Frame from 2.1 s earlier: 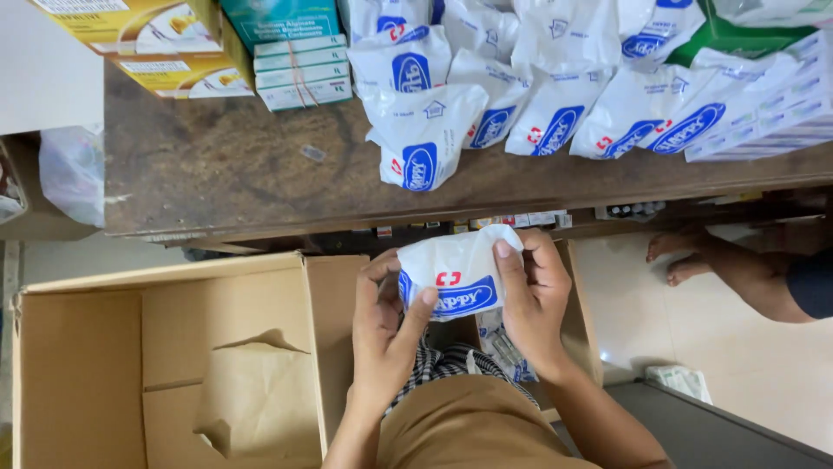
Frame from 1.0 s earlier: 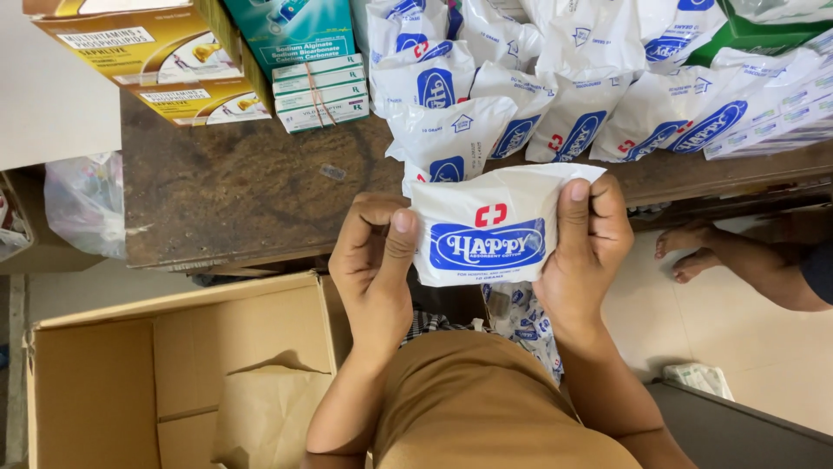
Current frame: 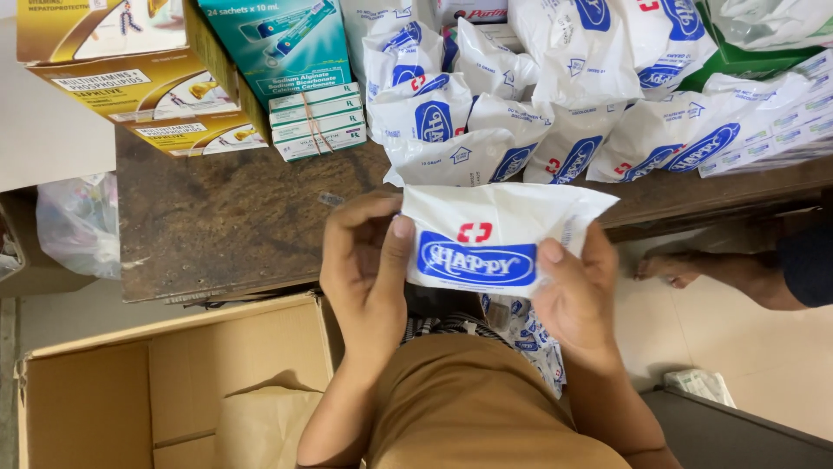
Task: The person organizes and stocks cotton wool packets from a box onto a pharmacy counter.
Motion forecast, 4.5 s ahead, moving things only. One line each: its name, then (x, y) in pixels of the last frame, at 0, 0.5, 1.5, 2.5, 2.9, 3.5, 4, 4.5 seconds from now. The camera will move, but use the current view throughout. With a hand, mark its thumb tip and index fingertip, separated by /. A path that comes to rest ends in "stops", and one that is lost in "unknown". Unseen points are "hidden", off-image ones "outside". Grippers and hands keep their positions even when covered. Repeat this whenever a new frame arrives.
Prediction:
white and blue Happy cotton wool packet: (487, 238) (386, 247) (434, 258) (434, 249) (436, 245) (441, 235) (452, 226) (510, 234)
left hand: (400, 230)/(396, 221) (418, 307)/(400, 245) (415, 208)/(439, 220) (498, 197)/(453, 244) (503, 195)/(459, 241) (498, 178)/(479, 219) (497, 178)/(493, 203) (485, 213)/(500, 169)
right hand: (558, 250)/(548, 208) (472, 327)/(466, 271) (479, 335)/(467, 267) (445, 316)/(444, 274) (446, 310)/(449, 264) (455, 304)/(470, 259) (460, 300)/(475, 248) (491, 314)/(502, 235)

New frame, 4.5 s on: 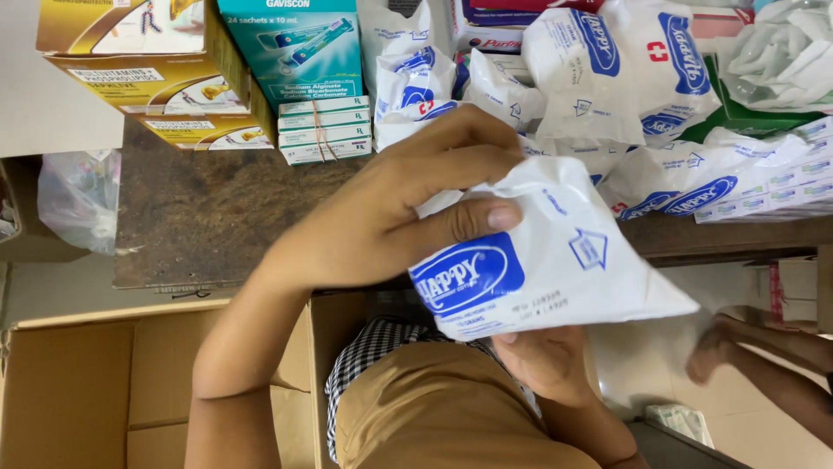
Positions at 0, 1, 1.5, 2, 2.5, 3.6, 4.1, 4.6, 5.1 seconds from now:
white and blue Happy cotton wool packet: (534, 254) (542, 43) (532, 40) (545, 44) (506, 46) stops
white and blue Happy cotton wool packet: hidden hidden hidden hidden hidden hidden (488, 313) (493, 352) (532, 342)
left hand: (510, 229)/(529, 186) (519, 8)/outside (541, 59)/(529, 2) (538, 100)/outside (505, 208)/(497, 144) (492, 336)/(476, 315) (490, 322)/(473, 318) (489, 351)/(478, 339) (499, 351)/(491, 327)
right hand: (497, 328)/(516, 249) (555, 73)/(584, 35) (535, 94)/(554, 57) (560, 101)/(585, 57) (690, 251)/(697, 241) (521, 304)/(552, 307) (484, 324)/(492, 313) (512, 360)/(520, 347) (568, 339)/(564, 328)

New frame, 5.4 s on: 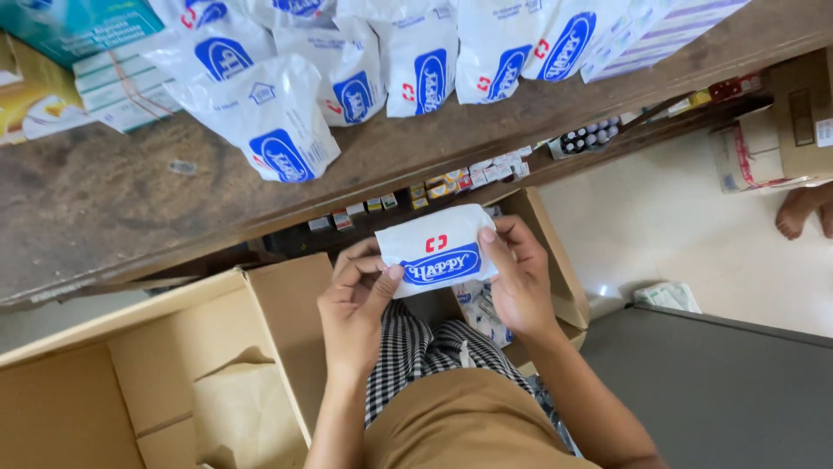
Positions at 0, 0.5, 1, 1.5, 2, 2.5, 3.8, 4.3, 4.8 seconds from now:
white and blue Happy cotton wool packet: (437, 251) (408, 213) (379, 213) (388, 187) (305, 229) (332, 237) (291, 212) outside outside
left hand: (396, 273)/(393, 266) (329, 240)/(338, 228) (291, 222)/(307, 231) (271, 230)/(260, 214) (314, 272)/(313, 223) (313, 273)/(322, 225) (281, 246)/(234, 172) unknown
right hand: (490, 237)/(483, 233) (480, 183)/(477, 175) (460, 183)/(460, 181) (469, 164)/(469, 160) (383, 255)/(381, 226) (406, 212)/(401, 179) (347, 254)/(356, 197) outside outside

